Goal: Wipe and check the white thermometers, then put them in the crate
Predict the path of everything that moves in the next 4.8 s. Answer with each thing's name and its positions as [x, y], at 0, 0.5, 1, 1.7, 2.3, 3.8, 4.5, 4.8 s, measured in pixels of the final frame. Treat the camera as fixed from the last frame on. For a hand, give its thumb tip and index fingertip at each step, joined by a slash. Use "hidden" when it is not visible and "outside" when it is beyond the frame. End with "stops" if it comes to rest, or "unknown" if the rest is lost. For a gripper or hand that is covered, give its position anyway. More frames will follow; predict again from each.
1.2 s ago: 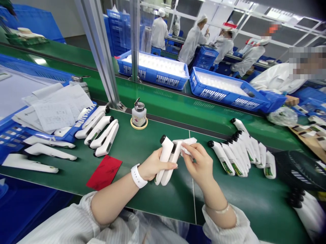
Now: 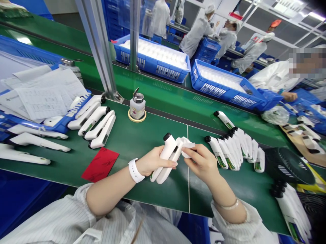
white infrared thermometer: [165, 156] [165, 157] [165, 157] [166, 158] [166, 158] [167, 160] [159, 153] [157, 151]
white infrared thermometer: [171, 161] [171, 162] [171, 164] [171, 164] [171, 164] [174, 167] [169, 155] [167, 152]
white wiping cloth: [185, 146] [185, 147] [184, 152] [186, 149] [187, 149] [193, 148] [181, 144] [184, 141]
white infrared thermometer: [225, 120] [225, 120] [225, 120] [225, 120] [225, 120] [225, 120] [176, 99] [208, 130]
left hand: [179, 165]/[177, 156] [179, 166]/[177, 158] [179, 168]/[178, 159] [180, 169]/[179, 160] [180, 168]/[179, 160] [181, 172]/[181, 159] [175, 155]/[174, 147] [173, 149]/[171, 142]
right hand: [186, 156]/[180, 151] [186, 157]/[180, 153] [184, 162]/[179, 158] [187, 160]/[181, 157] [186, 159]/[181, 155] [191, 150]/[189, 148] [172, 108]/[174, 108] [203, 141]/[201, 140]

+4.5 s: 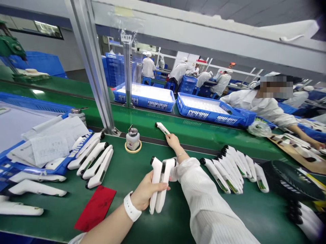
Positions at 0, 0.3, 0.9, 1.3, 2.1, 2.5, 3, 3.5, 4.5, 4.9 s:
white infrared thermometer: [155, 183] [153, 182] [146, 180] [137, 178] [143, 178] [155, 187] [158, 190] [159, 191] [160, 192] [163, 195]
white infrared thermometer: [164, 184] [162, 181] [155, 176] [148, 173] [152, 176] [163, 193] [165, 198] [166, 200] [166, 203] [168, 204]
white wiping cloth: [174, 171] [176, 168] [148, 139] [132, 135] [162, 174] [168, 182] [172, 186] [173, 190] [175, 194] [181, 185]
white infrared thermometer: [164, 129] [195, 155] [218, 189] stops
left hand: [169, 184]/[168, 175] [166, 177]/[165, 170] [158, 174]/[156, 164] [151, 173]/[151, 162] [157, 176]/[156, 165] [170, 195]/[170, 182] [173, 200]/[174, 189] [174, 204]/[174, 190] [175, 207]/[176, 187] [175, 209]/[178, 193]
right hand: [164, 135]/[166, 135] [197, 164]/[195, 163] [148, 130]/[148, 130] [130, 136]/[131, 133] [165, 167]/[155, 163] [177, 183]/[165, 178] [180, 190]/[170, 185] [180, 197]/[172, 194] [172, 183]/[167, 179] [176, 172]/[171, 167]

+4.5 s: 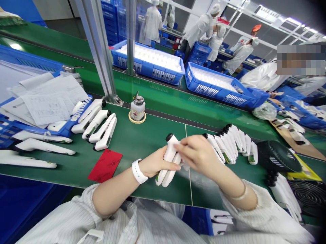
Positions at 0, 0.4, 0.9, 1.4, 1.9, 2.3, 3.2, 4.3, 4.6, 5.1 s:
white infrared thermometer: [173, 166] [176, 167] [177, 168] [174, 155] [180, 158] [177, 154] [182, 154] stops
white wiping cloth: [183, 159] [190, 153] [197, 147] [190, 144] [187, 160] [194, 146] stops
left hand: [183, 170]/[183, 154] [183, 171]/[185, 159] [184, 173]/[186, 159] [180, 156]/[177, 141] [183, 164]/[179, 147] [173, 143]/[175, 142] [167, 139]/[181, 142] [169, 142]/[170, 138] [170, 142]/[171, 139] [174, 147]/[173, 138]
right hand: [181, 151]/[176, 147] [186, 141]/[181, 136] [193, 132]/[190, 131] [177, 146]/[170, 146] [205, 142]/[187, 138] [180, 144]/[174, 140] [194, 142]/[179, 140] [183, 143]/[179, 141] [183, 145]/[180, 141] [185, 144]/[183, 138]

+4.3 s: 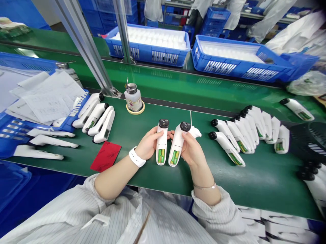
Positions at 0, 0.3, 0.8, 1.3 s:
left hand: [165, 131]/[167, 127] [166, 131]/[168, 127] [169, 136]/[170, 127] [169, 135]/[171, 129]
right hand: [181, 132]/[177, 130] [181, 133]/[178, 129] [183, 132]/[183, 126] [184, 136]/[192, 122]

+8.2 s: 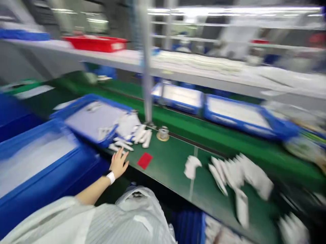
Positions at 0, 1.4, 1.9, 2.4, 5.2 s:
white foam sheet: [33, 159] hidden hidden outside outside

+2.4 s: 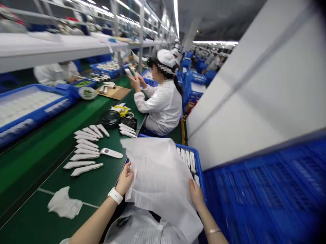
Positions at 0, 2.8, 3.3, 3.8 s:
white foam sheet: [160, 183] [176, 162] [171, 160] [165, 165]
blue crate of thermometers: [171, 180] [171, 180] [169, 163] [164, 168]

